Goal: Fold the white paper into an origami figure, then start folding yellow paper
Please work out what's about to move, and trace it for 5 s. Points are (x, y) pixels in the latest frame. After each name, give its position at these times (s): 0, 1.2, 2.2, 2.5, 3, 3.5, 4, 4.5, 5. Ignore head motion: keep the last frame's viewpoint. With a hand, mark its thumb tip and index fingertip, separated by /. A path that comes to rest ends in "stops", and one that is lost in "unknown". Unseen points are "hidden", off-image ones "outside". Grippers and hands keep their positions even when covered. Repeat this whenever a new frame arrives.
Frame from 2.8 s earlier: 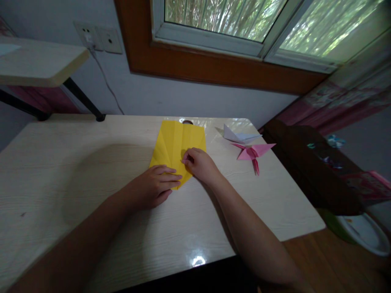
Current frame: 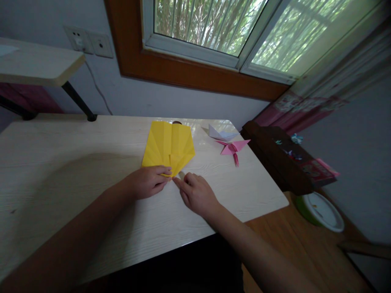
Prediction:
left hand: (166, 182)/(173, 182) (166, 183)/(171, 183) (160, 179)/(172, 181) (159, 180)/(172, 184) (163, 181)/(176, 183) (163, 182)/(176, 183) (163, 182)/(175, 181) (163, 183)/(176, 182) (172, 184)/(179, 177)
right hand: (181, 189)/(174, 179) (193, 172)/(190, 164) (196, 168)/(194, 161) (197, 169)/(194, 161) (188, 177)/(180, 167) (177, 174)/(170, 166) (179, 172)/(175, 162) (191, 170)/(188, 160) (190, 174)/(186, 164)

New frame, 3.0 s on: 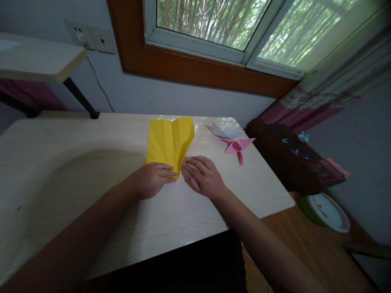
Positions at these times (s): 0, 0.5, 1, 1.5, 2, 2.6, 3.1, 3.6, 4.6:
left hand: (165, 180)/(178, 181) (166, 180)/(179, 181) (166, 180)/(178, 179) (166, 181)/(179, 180) (174, 183)/(181, 175) (175, 180)/(179, 167) (175, 180)/(179, 167) (166, 182)/(177, 167) (145, 156)/(156, 146)
right hand: (191, 176)/(183, 166) (179, 172)/(173, 164) (182, 170)/(178, 160) (194, 169)/(191, 158) (193, 173)/(189, 163) (192, 173)/(189, 163) (197, 164)/(194, 156) (178, 163)/(176, 157) (181, 169)/(177, 161)

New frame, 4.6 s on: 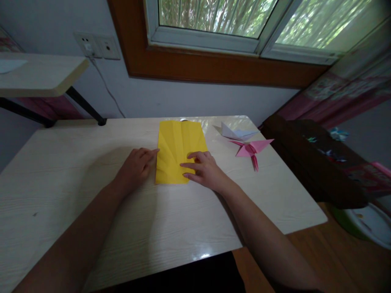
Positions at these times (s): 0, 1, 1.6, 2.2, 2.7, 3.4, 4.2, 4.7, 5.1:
yellow origami paper: (180, 150) (169, 156) (172, 156) (177, 154) (176, 153) (177, 153) (170, 151) stops
left hand: (150, 163)/(160, 152) (165, 173)/(169, 163) (165, 173)/(170, 168) (169, 183)/(175, 172) (166, 173)/(167, 155) (165, 185)/(168, 186) (166, 173)/(168, 162) (167, 172)/(172, 167) (169, 176)/(174, 170)
right hand: (186, 175)/(182, 167) (181, 190)/(176, 181) (179, 191)/(174, 177) (182, 181)/(179, 167) (183, 180)/(180, 166) (179, 198)/(176, 189) (179, 181)/(182, 178) (180, 184)/(177, 177) (181, 181)/(178, 171)

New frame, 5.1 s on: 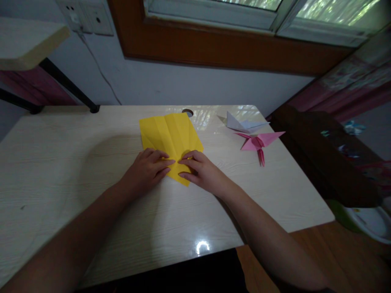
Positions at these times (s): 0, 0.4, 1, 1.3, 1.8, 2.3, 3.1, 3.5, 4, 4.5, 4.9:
left hand: (168, 169)/(174, 163) (169, 172)/(174, 163) (167, 170)/(173, 164) (167, 170)/(173, 164) (162, 160)/(163, 150) (163, 162)/(165, 157) (169, 164)/(174, 160) (169, 161)/(175, 159) (171, 160)/(176, 161) stops
right hand: (181, 175)/(177, 164) (181, 177)/(176, 166) (183, 175)/(175, 171) (184, 175)/(176, 173) (182, 178)/(175, 173) (182, 180)/(176, 174) (183, 178)/(177, 170) (182, 180)/(177, 175) (183, 173)/(178, 169) (182, 180)/(177, 176) (182, 181)/(176, 171)

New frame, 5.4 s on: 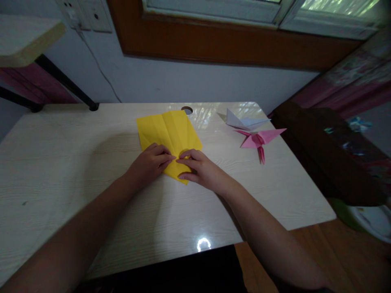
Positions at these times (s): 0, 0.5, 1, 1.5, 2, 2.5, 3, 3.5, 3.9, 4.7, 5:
left hand: (171, 161)/(175, 161) (170, 162)/(177, 159) (170, 163)/(177, 160) (171, 166)/(177, 159) (171, 165)/(177, 159) (171, 165)/(177, 158) (173, 171)/(177, 158) stops
right hand: (180, 178)/(175, 163) (180, 179)/(174, 164) (181, 179)/(174, 165) (182, 184)/(177, 172) (182, 174)/(180, 173) (181, 184)/(183, 180) (182, 185)/(184, 181) (183, 171)/(179, 166) (183, 174)/(178, 170) (183, 180)/(177, 168) (182, 180)/(176, 164)

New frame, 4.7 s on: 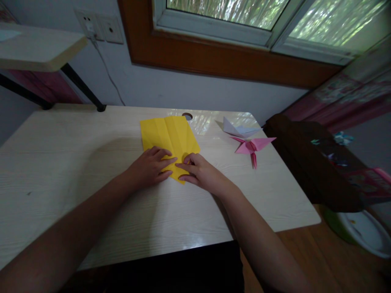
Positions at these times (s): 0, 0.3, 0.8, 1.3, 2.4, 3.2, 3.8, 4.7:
left hand: (170, 171)/(176, 161) (170, 172)/(176, 161) (170, 172)/(176, 161) (169, 170)/(176, 160) (170, 171)/(176, 160) (171, 171)/(176, 160) (170, 172)/(176, 161) (171, 189)/(172, 176)

